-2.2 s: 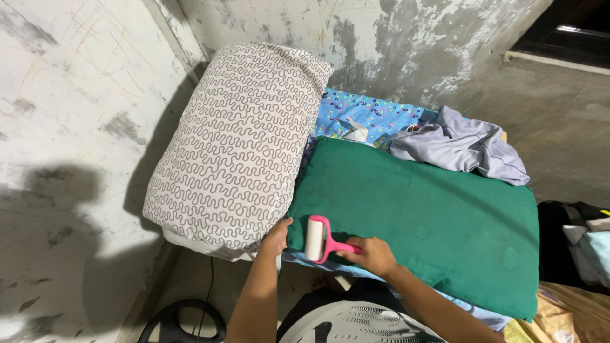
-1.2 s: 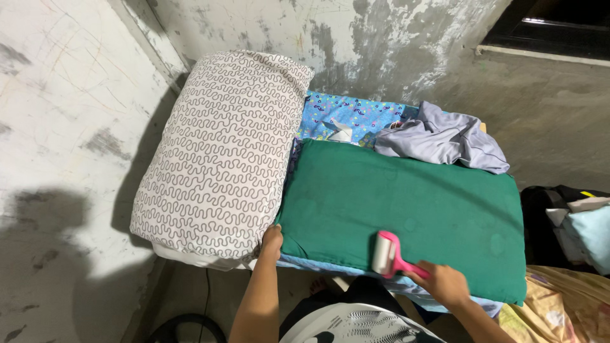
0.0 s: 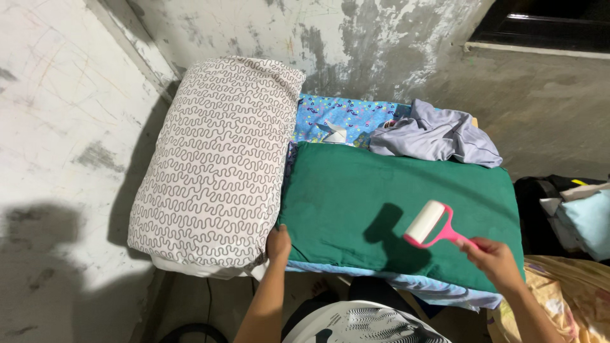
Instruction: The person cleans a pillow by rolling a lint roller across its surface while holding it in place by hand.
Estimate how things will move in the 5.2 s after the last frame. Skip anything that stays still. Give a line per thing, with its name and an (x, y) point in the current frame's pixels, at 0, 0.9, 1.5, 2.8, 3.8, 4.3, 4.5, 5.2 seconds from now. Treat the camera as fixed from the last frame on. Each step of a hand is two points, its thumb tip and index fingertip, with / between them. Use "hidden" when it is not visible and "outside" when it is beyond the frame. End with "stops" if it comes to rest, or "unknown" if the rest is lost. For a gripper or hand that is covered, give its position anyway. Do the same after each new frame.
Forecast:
pink lint roller: (437, 227) (440, 231) (504, 208) outside (537, 184) (507, 171) (506, 170) (416, 142)
green pillow: (402, 212) (405, 219) (396, 227) (429, 225) (390, 195) stops
left hand: (284, 222)/(268, 219) (373, 247)/(365, 208) (352, 218)/(343, 208) (306, 185)/(291, 178) (318, 173)/(305, 158) (445, 227)/(448, 198) (440, 229)/(442, 200) (397, 220)/(392, 185)
right hand: (461, 245)/(460, 253) (465, 236)/(472, 247) (501, 232)/(507, 234) (583, 231)/(604, 225) (525, 218)/(535, 222) (535, 182)/(529, 183) (535, 176)/(531, 180) (435, 140)/(438, 144)

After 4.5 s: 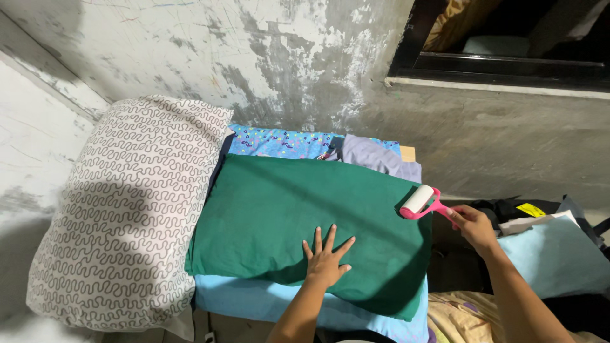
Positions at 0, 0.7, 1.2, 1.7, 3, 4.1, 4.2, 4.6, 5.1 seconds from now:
pink lint roller: (424, 204) (338, 177) (307, 170) (351, 182) (295, 172) (298, 176) (317, 179) (359, 196) (296, 187)
left hand: (350, 269)/(353, 238) (311, 260)/(309, 222) (312, 258)/(309, 220) (309, 238)/(307, 211) (312, 254)/(318, 221) (311, 257)/(318, 224) (310, 257)/(317, 224) stops
right hand: (448, 212)/(447, 215) (352, 176)/(360, 178) (320, 167)/(327, 168) (367, 184)/(373, 185) (305, 170)/(314, 167) (309, 176)/(317, 171) (331, 180)/(339, 175) (376, 199)/(383, 197) (309, 188)/(317, 184)

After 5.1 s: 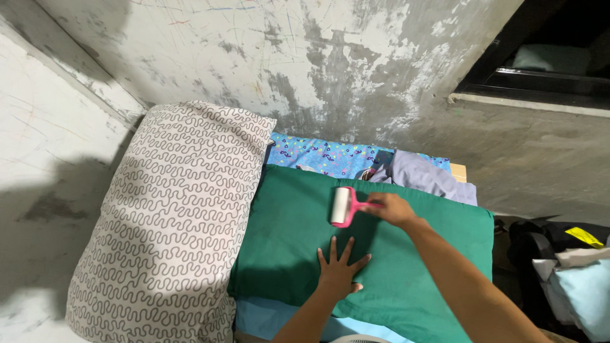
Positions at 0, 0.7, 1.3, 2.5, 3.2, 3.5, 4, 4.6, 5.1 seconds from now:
pink lint roller: (347, 207) (351, 210) (414, 231) (381, 231) (419, 252) (382, 237) (402, 242) (393, 238) (365, 233)
left hand: (361, 289)/(370, 255) (362, 289)/(369, 257) (363, 287)/(369, 258) (355, 293)/(365, 265) (357, 290)/(359, 273) (362, 293)/(359, 272) (366, 296)/(363, 276) (413, 325)/(418, 297) (421, 332)/(429, 295)
right hand: (364, 210)/(369, 204) (365, 215)/(371, 208) (433, 239)/(440, 234) (401, 238)/(407, 234) (441, 262)/(448, 260) (398, 246)/(407, 239) (421, 251)/(428, 244) (416, 248)/(422, 242) (383, 239)/(385, 233)

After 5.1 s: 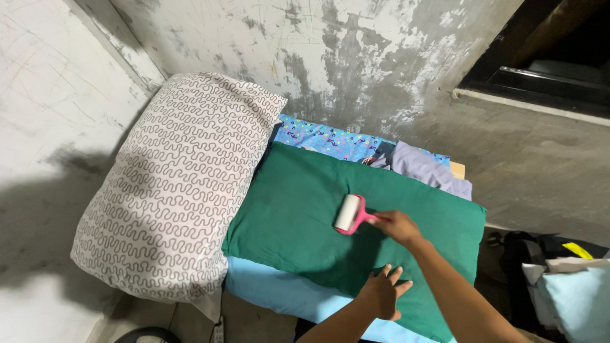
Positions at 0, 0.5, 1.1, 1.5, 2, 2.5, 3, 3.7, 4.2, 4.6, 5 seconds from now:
pink lint roller: (354, 215) (336, 211) (412, 249) (334, 221) (404, 247) (336, 221) (412, 263) (347, 244) (341, 245) (340, 249) (358, 263)
left hand: (397, 314)/(409, 281) (331, 251)/(335, 248) (311, 249)/(315, 209) (308, 249)/(314, 208) (309, 249)/(315, 208) (307, 249)/(313, 208) (318, 233)/(315, 208) stops
right hand: (370, 221)/(373, 218) (352, 218)/(357, 216) (434, 258)/(434, 255) (352, 227)/(354, 224) (426, 255)/(425, 254) (356, 229)/(355, 227) (437, 274)/(431, 271) (367, 255)/(365, 250) (357, 257)/(358, 253) (356, 263)/(361, 255) (374, 278)/(379, 271)

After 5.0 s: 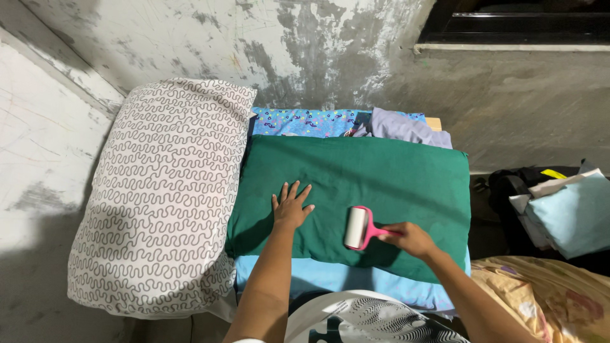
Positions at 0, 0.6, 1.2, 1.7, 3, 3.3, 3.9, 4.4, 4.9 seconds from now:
pink lint roller: (362, 229) (378, 245) (305, 250) (391, 254) (386, 255) (424, 263) (397, 233) (441, 246) (409, 227)
left hand: (313, 207)/(309, 186) (312, 207)/(309, 186) (311, 206)/(309, 186) (312, 207)/(310, 186) (353, 253)/(365, 216) (347, 246)/(363, 214) (357, 244)/(351, 203) (351, 244)/(352, 202) (358, 235)/(353, 195)
right hand: (380, 239)/(383, 231) (396, 261)/(402, 249) (321, 259)/(324, 250) (405, 272)/(409, 258) (401, 271)/(408, 262) (444, 283)/(453, 273) (414, 248)/(423, 240) (462, 258)/(468, 252) (431, 238)/(439, 228)

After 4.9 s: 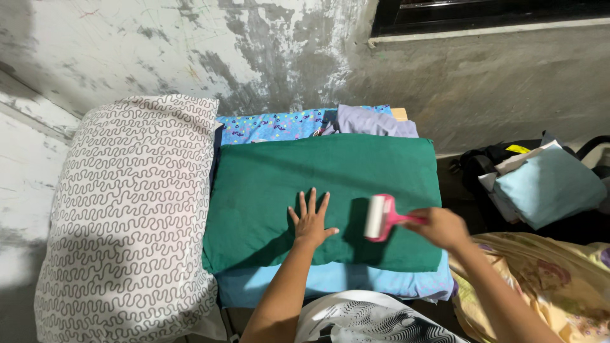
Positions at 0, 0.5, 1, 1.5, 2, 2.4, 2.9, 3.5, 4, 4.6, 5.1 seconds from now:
pink lint roller: (383, 218) (418, 234) (374, 223) (406, 237) (369, 247) (390, 250) (431, 230) (400, 206) (400, 193) (432, 206) (342, 182)
left hand: (335, 233)/(326, 194) (331, 239)/(325, 199) (331, 246)/(325, 199) (329, 245)/(325, 199) (326, 255)/(325, 199) (321, 253)/(325, 200) (339, 230)/(325, 188) (330, 239)/(314, 192) (347, 212)/(331, 173) (342, 223)/(326, 184) (340, 223)/(314, 179)
right hand: (404, 227)/(411, 216) (441, 246)/(445, 241) (393, 234)/(400, 223) (426, 248)/(434, 239) (387, 258)/(394, 246) (407, 265)/(414, 254) (451, 249)/(462, 240) (420, 212)/(426, 207) (420, 199)/(426, 193) (451, 209)/(457, 205) (358, 184)/(366, 180)

